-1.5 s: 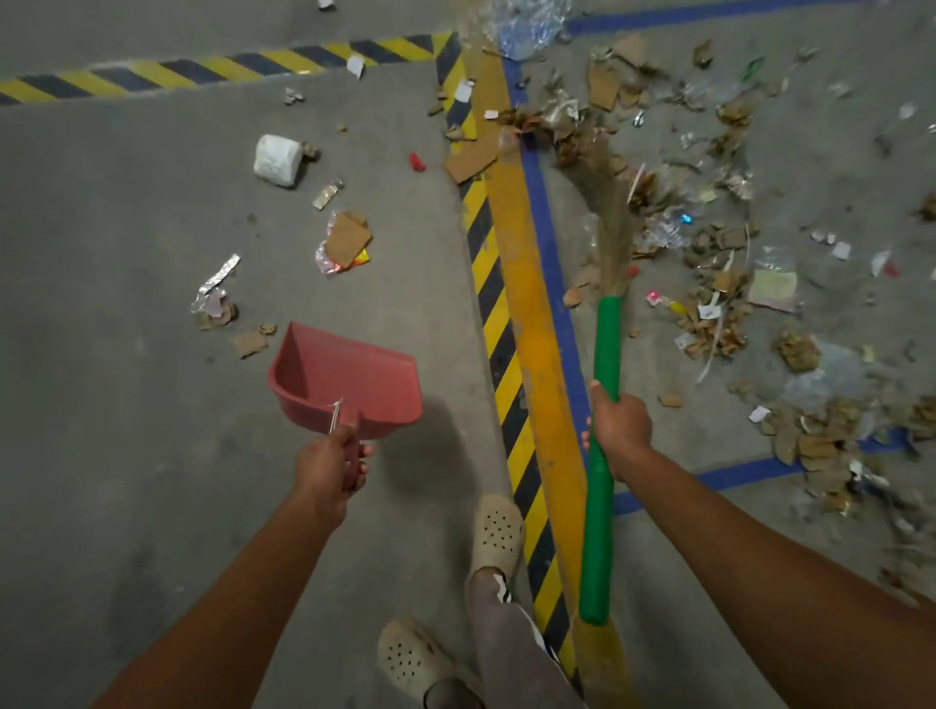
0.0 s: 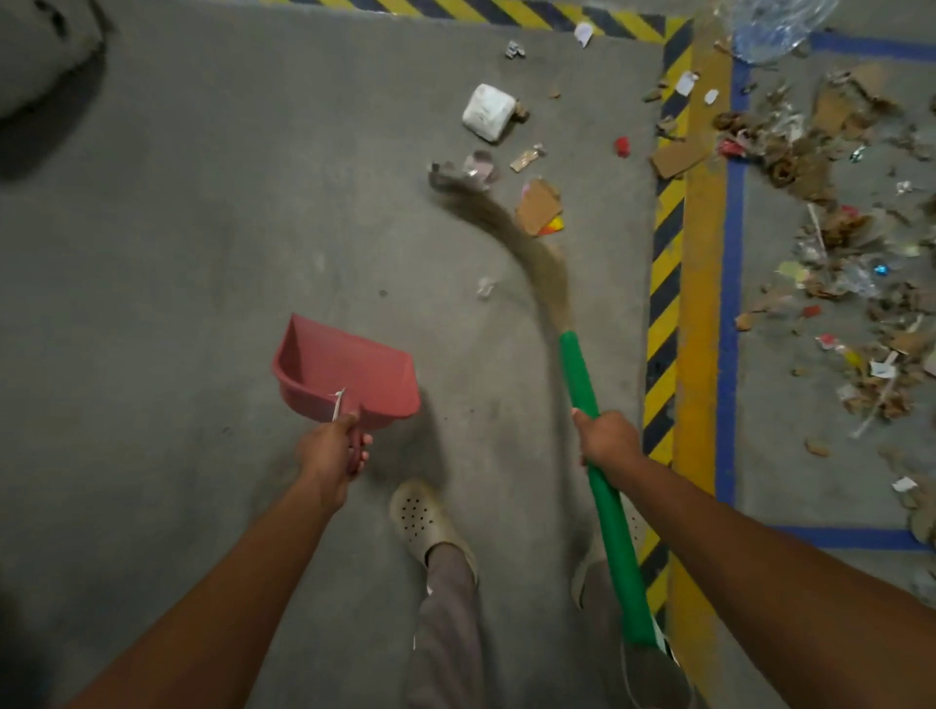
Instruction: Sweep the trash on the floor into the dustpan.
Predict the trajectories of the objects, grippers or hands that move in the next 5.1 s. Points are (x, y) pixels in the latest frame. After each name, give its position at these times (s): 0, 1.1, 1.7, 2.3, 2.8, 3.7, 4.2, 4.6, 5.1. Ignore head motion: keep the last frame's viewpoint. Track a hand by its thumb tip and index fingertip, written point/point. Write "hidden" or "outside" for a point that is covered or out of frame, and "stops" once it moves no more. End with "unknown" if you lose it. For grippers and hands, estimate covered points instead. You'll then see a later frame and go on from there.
red plastic dustpan: (348, 376) (608, 333) (687, 287) (343, 258) (239, 254) (509, 107) (581, 103) (615, 69) (552, 56)
grass broom with green handle: (581, 387) (877, 425) (874, 357) (518, 273) (395, 246) (789, 164) (790, 194) (816, 166) (633, 87)
silver foil strip: (446, 175) (651, 86) stops
left hand: (356, 415)/(365, 425) (599, 376)/(602, 392) (674, 337)/(676, 346) (359, 305)/(366, 316) (261, 299)/(268, 311) (505, 154)/(508, 166) (573, 144)/(570, 160) (605, 111)/(605, 128) (549, 94)/(555, 105)
right hand: (571, 407)/(584, 439) (864, 436)/(840, 467) (856, 401)/(861, 415) (517, 309)/(534, 324) (394, 263)/(420, 273) (768, 194)/(753, 222) (767, 221)/(756, 251) (791, 199)/(776, 236) (645, 101)/(653, 133)

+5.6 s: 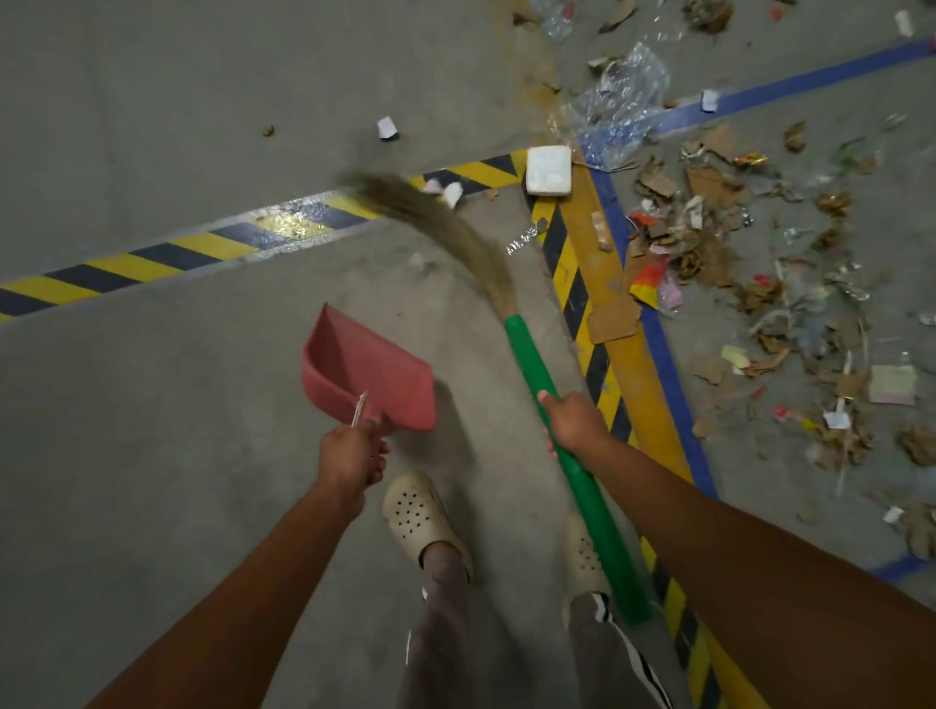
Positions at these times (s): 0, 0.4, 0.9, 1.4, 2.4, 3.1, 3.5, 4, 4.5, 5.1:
red plastic dustpan: (369, 374) (401, 321) (463, 295) (644, 270) (559, 324) (695, 330) (687, 301) (506, 334) (325, 380) (459, 338)
grass broom with green handle: (537, 377) (670, 335) (598, 389) (840, 363) (693, 486) (896, 448) (873, 449) (679, 419) (499, 437) (646, 410)
white foam block: (548, 170) (679, 52) (715, 59) stops
red and yellow wrapper: (652, 282) (652, 282) (652, 282) (652, 282) (652, 282) (783, 180) (885, 100) (727, 134) stops
crumpled clear plastic bag: (617, 105) (643, 56) (608, 89) stops
torn brown cardboard piece: (614, 319) (614, 319) (614, 319) (614, 319) (641, 315) hidden hidden (812, 279) stops
left hand: (378, 421)/(383, 432) (404, 373)/(403, 385) (459, 342)/(461, 357) (630, 310)/(633, 325) (543, 368)/(542, 390) (672, 373)/(674, 388) (666, 347)/(663, 363) (498, 388)/(501, 400) (334, 429)/(342, 444) (457, 384)/(461, 401)
right hand: (541, 391)/(547, 430) (647, 368)/(636, 416) (606, 408)/(616, 434) (836, 371)/(822, 396) (694, 528)/(698, 561) (884, 479)/(870, 506) (861, 485)/(846, 511) (686, 468)/(682, 488) (522, 473)/(538, 486) (659, 436)/(671, 453)

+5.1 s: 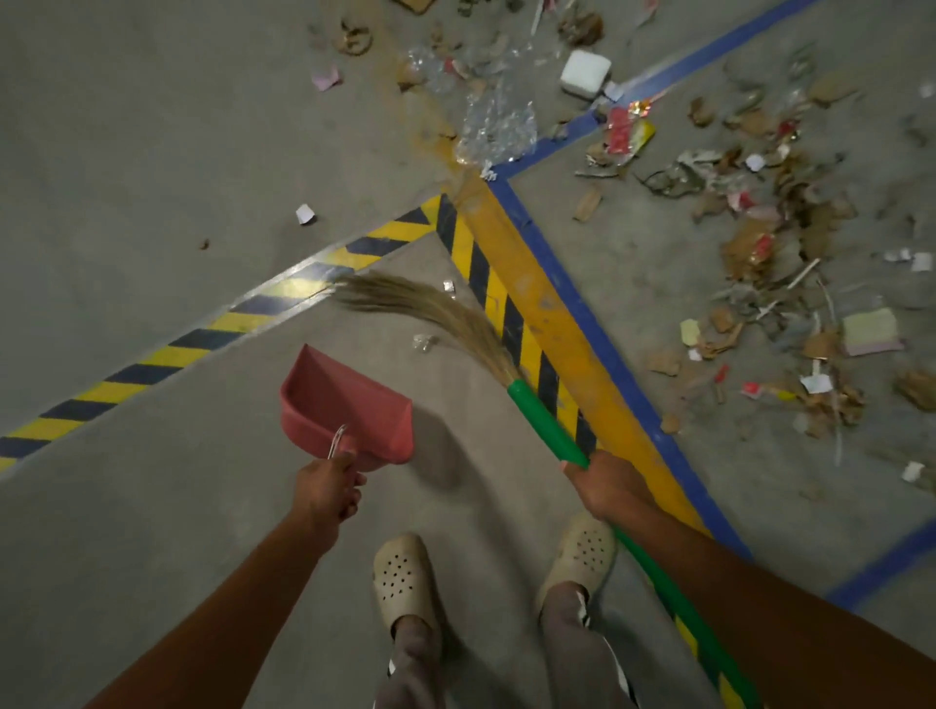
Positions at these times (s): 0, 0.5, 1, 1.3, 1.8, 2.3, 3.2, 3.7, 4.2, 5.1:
red plastic dustpan: (347, 409) (598, 301) (681, 280) (626, 268) (417, 265) (231, 287) (359, 160) (444, 122) (425, 123) (371, 102)
grass broom with green handle: (553, 434) (800, 398) outside (872, 343) (598, 297) (343, 286) (649, 160) (626, 181) (645, 199) (519, 217)
silver foil strip: (449, 289) (674, 266) (697, 256) stops
crumpled clear plastic bag: (496, 126) (496, 126) (496, 126) (496, 126) (496, 126) (496, 126) (540, 22) outside stops
left hand: (352, 453)/(358, 468) (585, 344)/(589, 361) (663, 326)/(664, 343) (610, 314)/(616, 332) (418, 311)/(424, 328) (258, 360)/(248, 361) (365, 220)/(358, 218) (443, 187)/(436, 182) (414, 180)/(409, 175) (360, 159)/(353, 153)
right hand: (565, 458)/(589, 470) (794, 411)/(794, 447) (934, 389)/(917, 419) (868, 378)/(854, 408) (594, 326)/(609, 369) (353, 318)/(381, 333) (634, 173)/(619, 216) (616, 224)/(616, 242) (639, 206)/(626, 223) (516, 235)/(521, 263)

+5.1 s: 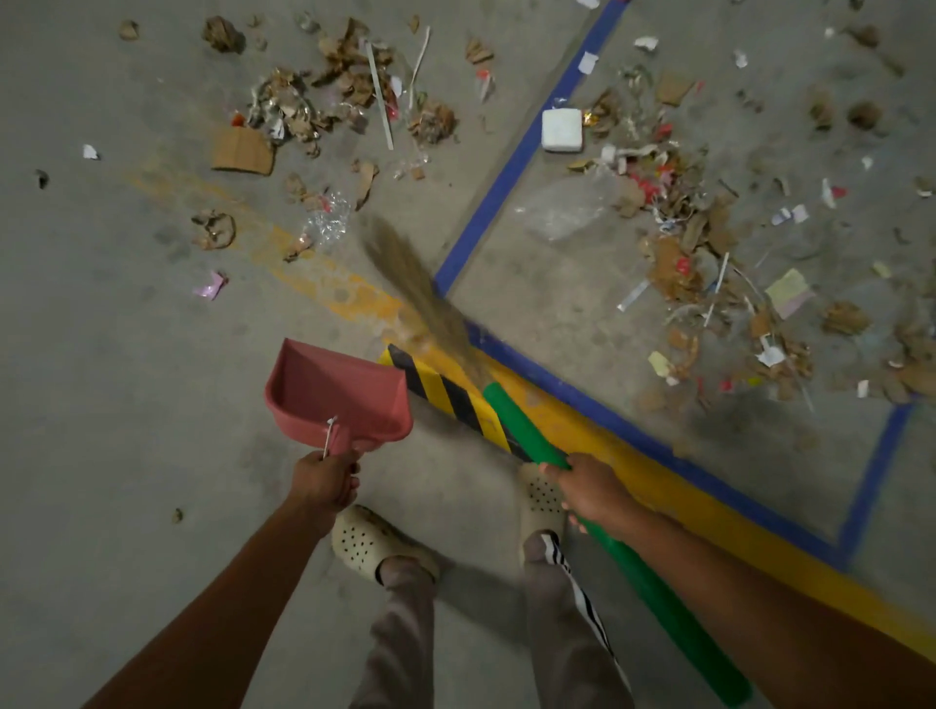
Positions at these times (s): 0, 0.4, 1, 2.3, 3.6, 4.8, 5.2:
red plastic dustpan: (338, 399) (416, 386) (414, 347) (117, 371) (128, 221) (236, 157) (223, 179)
grass broom with green handle: (529, 439) (662, 397) (654, 343) (340, 329) (238, 228) (446, 200) (355, 214)
left hand: (357, 457)/(352, 465) (429, 429)/(423, 440) (426, 404)/(420, 410) (151, 413)/(139, 422) (128, 261)/(123, 275) (230, 203)/(228, 212) (218, 212)/(225, 232)
right hand: (540, 464)/(555, 484) (654, 410)/(654, 444) (655, 374)/(655, 405) (340, 347)/(361, 368) (248, 262)/(266, 282) (437, 230)/(430, 259) (345, 255)/(358, 287)

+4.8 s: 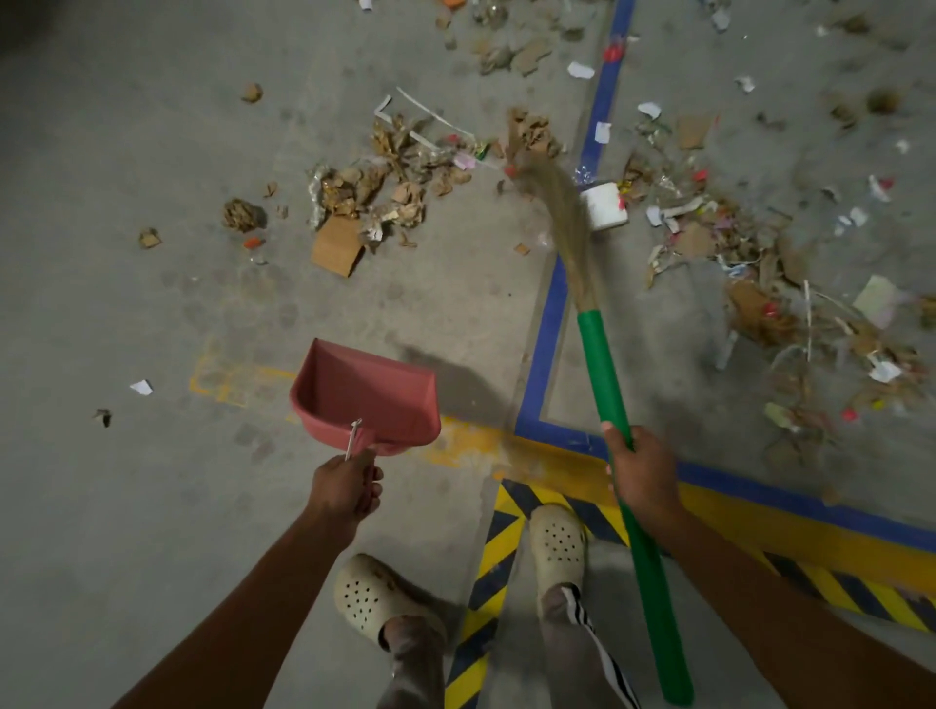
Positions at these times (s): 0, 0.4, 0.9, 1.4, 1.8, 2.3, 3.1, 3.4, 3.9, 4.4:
red plastic dustpan: (366, 399) (362, 430) (214, 486) (1, 632) (12, 628) (118, 457) (343, 200) (352, 224) (204, 251) outside
grass broom with green handle: (604, 383) (520, 432) (369, 466) (139, 536) (208, 478) (387, 344) (583, 212) (564, 204) (427, 228) (97, 305)
square brown cardboard piece: (338, 246) (338, 246) (338, 246) (338, 246) (338, 246) (352, 230) (475, 173) stops
left hand: (374, 451)/(377, 464) (368, 468)/(383, 489) (233, 531)/(246, 543) (49, 671)/(54, 674) (53, 659)/(55, 670) (148, 497)/(151, 502) (347, 248)/(353, 257) (352, 268)/(359, 275) (215, 300)/(222, 308) outside
right hand: (607, 420)/(610, 454) (531, 487)/(557, 520) (395, 511)/(425, 525) (165, 576)/(219, 565) (211, 498)/(236, 515) (394, 366)/(409, 394) (573, 236)/(581, 268) (555, 242)/(561, 284) (419, 268)/(440, 308) (110, 347)/(140, 370)

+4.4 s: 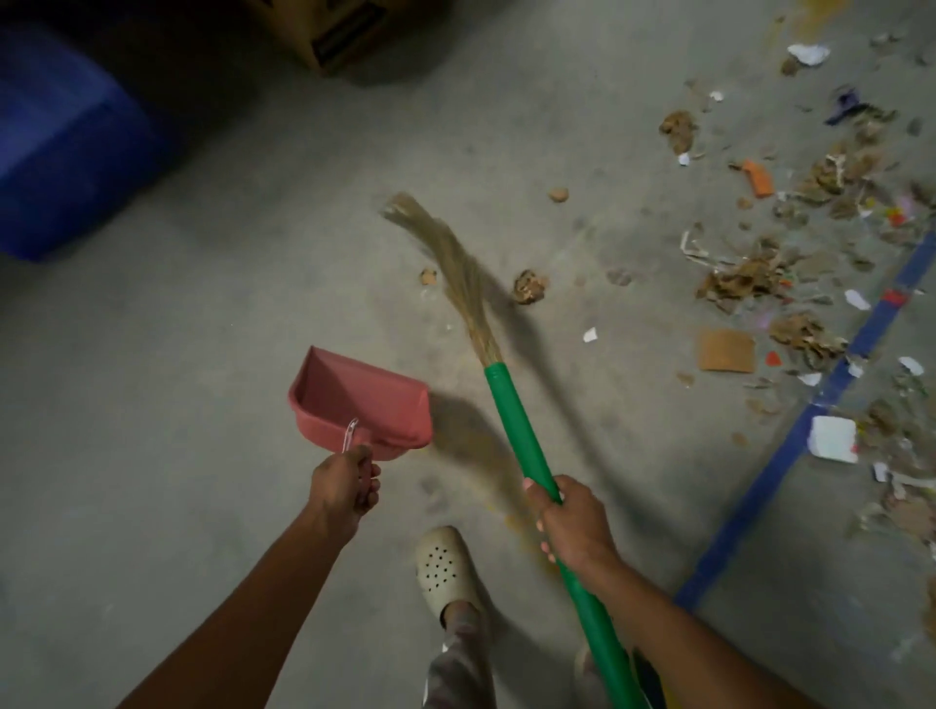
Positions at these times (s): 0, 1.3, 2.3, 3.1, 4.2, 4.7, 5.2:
red plastic dustpan: (360, 405) (514, 307) (554, 251) (669, 287) (464, 178) (534, 192) (737, 188)
grass broom with green handle: (521, 433) (690, 406) (653, 386) (848, 431) (562, 278) (685, 300) (912, 317)
square brown cardboard piece: (727, 351) (727, 351) (727, 351) (798, 374) (804, 383) stops
crumpled brown paper ball: (528, 287) (625, 224) (685, 206) (685, 206) (685, 206) (685, 206) hidden
left hand: (369, 452)/(372, 460) (510, 330)/(511, 337) (537, 278)/(538, 287) (647, 313)/(649, 321) (453, 209)/(452, 216) (523, 218)/(525, 224) (712, 213)/(714, 219)
right hand: (525, 479)/(537, 508) (678, 418)/(675, 443) (646, 418)/(650, 445) (825, 447)/(806, 471) (562, 294)/(566, 320) (680, 304)/(670, 331) (890, 324)/(872, 345)

